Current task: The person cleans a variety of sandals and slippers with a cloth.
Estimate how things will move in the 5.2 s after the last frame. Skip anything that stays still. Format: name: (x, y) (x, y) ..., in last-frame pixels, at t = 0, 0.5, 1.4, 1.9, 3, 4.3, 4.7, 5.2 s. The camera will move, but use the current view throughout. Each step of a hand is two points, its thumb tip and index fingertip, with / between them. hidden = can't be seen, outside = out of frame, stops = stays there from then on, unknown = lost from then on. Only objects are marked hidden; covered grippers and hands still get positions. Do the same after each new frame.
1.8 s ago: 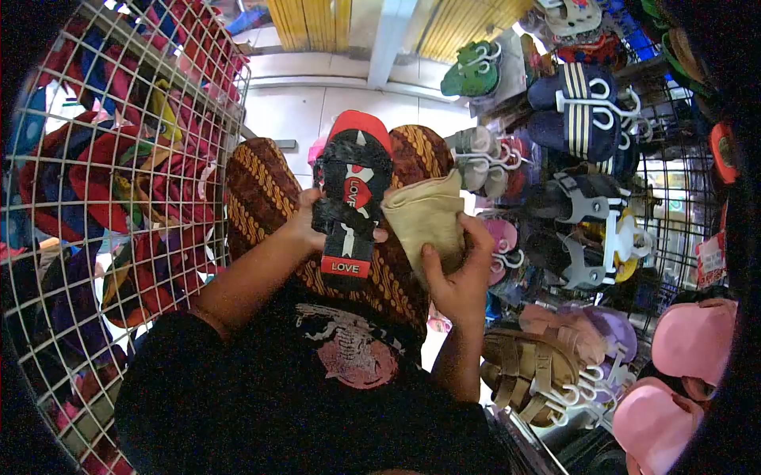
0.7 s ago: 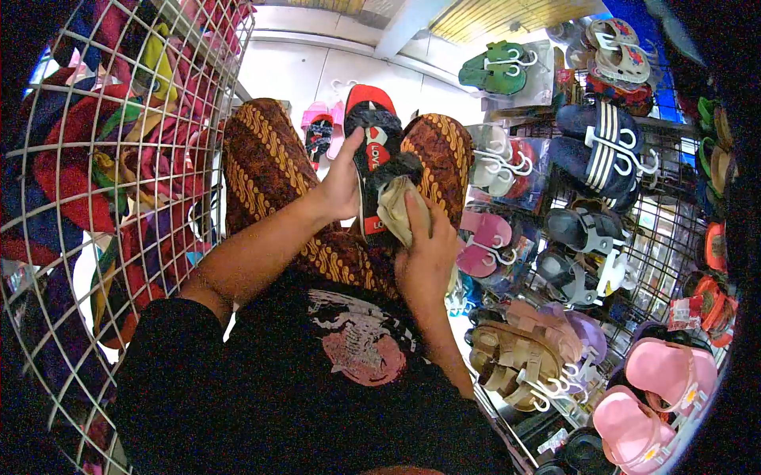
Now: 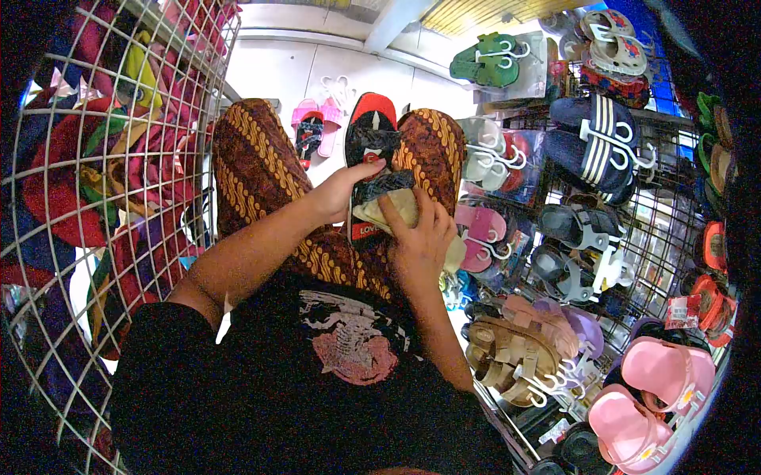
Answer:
black and red LOVE sandal with white sole: (372, 169) (371, 167) (374, 180) (383, 180) (391, 177) (423, 260) (427, 252) (426, 249)
folded beige cloth: (397, 214) (382, 252) (417, 205) (419, 201) (445, 230) (459, 267) (457, 259) (458, 241)
left hand: (380, 161)/(397, 168) (362, 139)/(393, 159) (375, 208)/(383, 171) (384, 222)/(396, 185) (388, 158)/(414, 167) (438, 278)/(450, 237) (437, 266)/(448, 234) (435, 265)/(446, 229)
right hand: (405, 234)/(386, 198) (394, 271)/(353, 246) (439, 224)/(433, 193) (441, 222)/(435, 196) (434, 266)/(470, 242) (449, 275)/(461, 249) (454, 265)/(462, 241) (454, 241)/(463, 220)

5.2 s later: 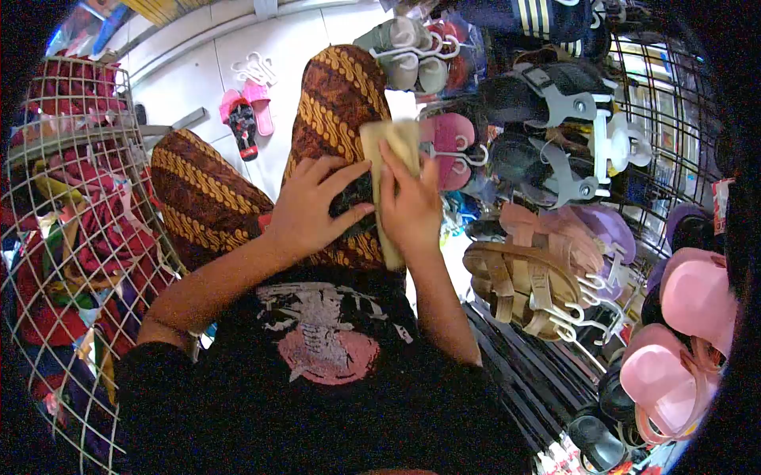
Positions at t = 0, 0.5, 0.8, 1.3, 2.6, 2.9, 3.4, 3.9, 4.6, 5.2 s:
black and red LOVE sandal with white sole: (346, 197) (341, 200) (341, 194) (336, 199) (315, 176) (313, 176) (315, 169) (309, 169) (331, 194) (330, 190)
folded beige cloth: (390, 170) (382, 157) (396, 198) (391, 187) (336, 179) (330, 186) (363, 150) (392, 160) (376, 180) (366, 185)
left hand: (366, 211)/(362, 164) (366, 209)/(364, 165) (365, 202)/(363, 161) (358, 199)/(358, 158) (324, 222)/(314, 169) (303, 169)/(324, 170) (303, 162)/(321, 177) (297, 181)/(327, 185) (315, 177)/(348, 208) (300, 155)/(348, 208)
right hand: (385, 173)/(386, 142) (380, 156)/(378, 131) (391, 202)/(390, 175) (387, 194)/(389, 165) (333, 221)/(340, 171) (329, 232)/(326, 183) (338, 204)/(352, 153) (373, 181)/(400, 141) (362, 215)/(373, 177) (363, 218)/(370, 176)

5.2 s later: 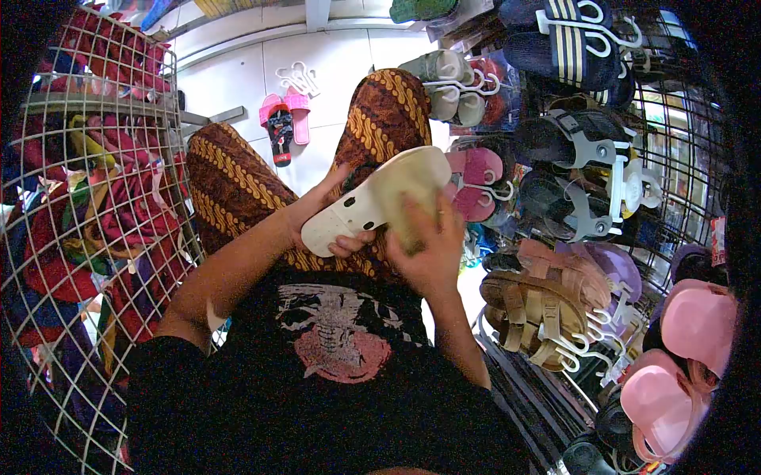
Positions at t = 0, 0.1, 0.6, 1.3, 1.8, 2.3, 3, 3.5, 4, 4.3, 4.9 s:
black and red LOVE sandal with white sole: (371, 203) (371, 201) (367, 204) (369, 203) (375, 199) (379, 195) (356, 211) (352, 170) (382, 182) (391, 190) (397, 194)
folded beige cloth: (405, 203) (404, 201) (395, 198) (395, 197) (433, 184) (441, 178) (399, 187) (405, 162) (427, 175) (428, 190) (422, 205)
left hand: (347, 166)/(386, 223) (345, 162)/(387, 221) (352, 168)/(381, 224) (351, 168)/(378, 225) (353, 166)/(389, 229) (354, 165)/(390, 223) (350, 172)/(378, 233) (282, 153)/(312, 164) (332, 169)/(359, 166) (353, 184)/(370, 172) (340, 168)/(385, 171)
right hand: (398, 234)/(411, 196) (401, 233)/(412, 196) (387, 233)/(391, 196) (396, 230)/(403, 193) (419, 215)/(435, 178) (422, 212)/(441, 174) (390, 221)/(408, 175) (386, 199)/(411, 158) (408, 200)/(432, 168) (407, 225)/(429, 188) (404, 239)/(430, 201)

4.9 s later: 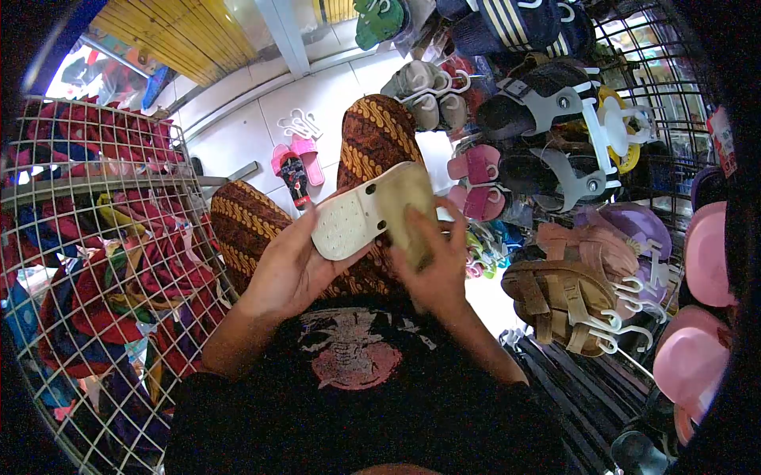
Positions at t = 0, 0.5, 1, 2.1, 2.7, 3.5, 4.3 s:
black and red LOVE sandal with white sole: (367, 210) (369, 212) (372, 208) (377, 213) (366, 211) (342, 188) (346, 208)
folded beige cloth: (405, 215) (373, 230) (352, 241) (439, 192) (469, 205) (421, 181) (405, 212)
left hand: (308, 201)/(354, 193) (315, 203)/(360, 193) (280, 195)/(354, 191) (339, 258)/(355, 216) (310, 246)/(332, 218) (305, 236)/(307, 214) (345, 240)/(320, 194)
right hand: (397, 251)/(411, 209) (379, 272)/(378, 224) (366, 279)/(361, 234) (425, 224)/(440, 184) (462, 207)/(471, 186) (420, 193)/(399, 160) (388, 231)/(396, 173)

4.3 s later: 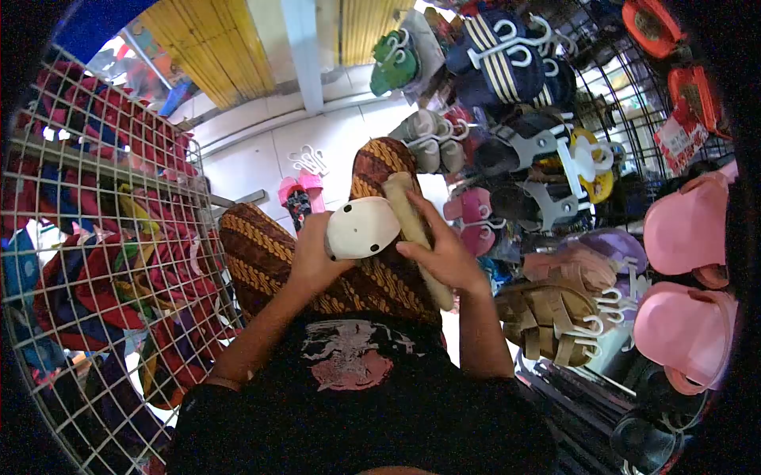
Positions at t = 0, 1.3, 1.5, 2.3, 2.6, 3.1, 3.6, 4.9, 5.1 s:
black and red LOVE sandal with white sole: (358, 230) (372, 256) (383, 260) (378, 258) (382, 258) (388, 253) (392, 247) (397, 241) (389, 246)
folded beige cloth: (413, 232) (415, 226) (433, 229) (445, 226) (427, 240) (412, 256) (431, 242) (447, 227) (410, 244)
left hand: (354, 259)/(337, 216) (383, 261)/(367, 261) (395, 266)/(372, 269) (357, 317)/(355, 265) (363, 307)/(365, 260) (374, 308)/(373, 259) (375, 298)/(375, 252) (379, 290)/(373, 250) (379, 291)/(371, 250)
right hand: (398, 247)/(406, 199) (410, 264)/(418, 230) (422, 267)/(425, 235) (433, 253)/(442, 222) (424, 268)/(432, 236) (416, 294)/(415, 258) (424, 277)/(428, 243) (430, 252)/(443, 221) (413, 276)/(416, 239)

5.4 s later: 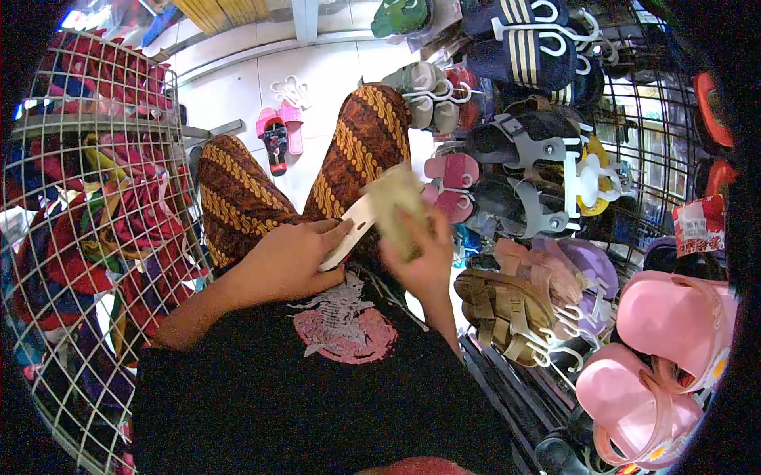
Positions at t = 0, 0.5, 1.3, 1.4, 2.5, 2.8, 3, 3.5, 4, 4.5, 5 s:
black and red LOVE sandal with white sole: (360, 220) (360, 220) (357, 213) (352, 214) (174, 140) (150, 142) (169, 163) (240, 195) (262, 195) (277, 200) (274, 182)
folded beige cloth: (400, 210) (379, 208) (420, 193) (413, 191) (272, 222) (269, 197) (303, 185) (277, 213) (293, 186) (326, 162) (274, 204)
left hand: (340, 273)/(345, 223) (337, 273)/(344, 223) (363, 206)/(353, 187) (376, 214)/(367, 187) (150, 146)/(203, 101) (121, 148)/(171, 89) (131, 164)/(182, 119) (229, 167)/(260, 159) (261, 167)/(280, 163) (274, 177)/(287, 178) (286, 167)/(294, 172)
right hand: (390, 242)/(403, 208) (372, 250)/(380, 212) (398, 210)/(421, 182) (391, 210)/(419, 179) (288, 265)/(270, 243) (271, 244)/(264, 202) (298, 239)/(303, 184) (292, 250)/(272, 205) (300, 226)/(290, 181) (310, 195)/(323, 151) (290, 233)/(277, 204)

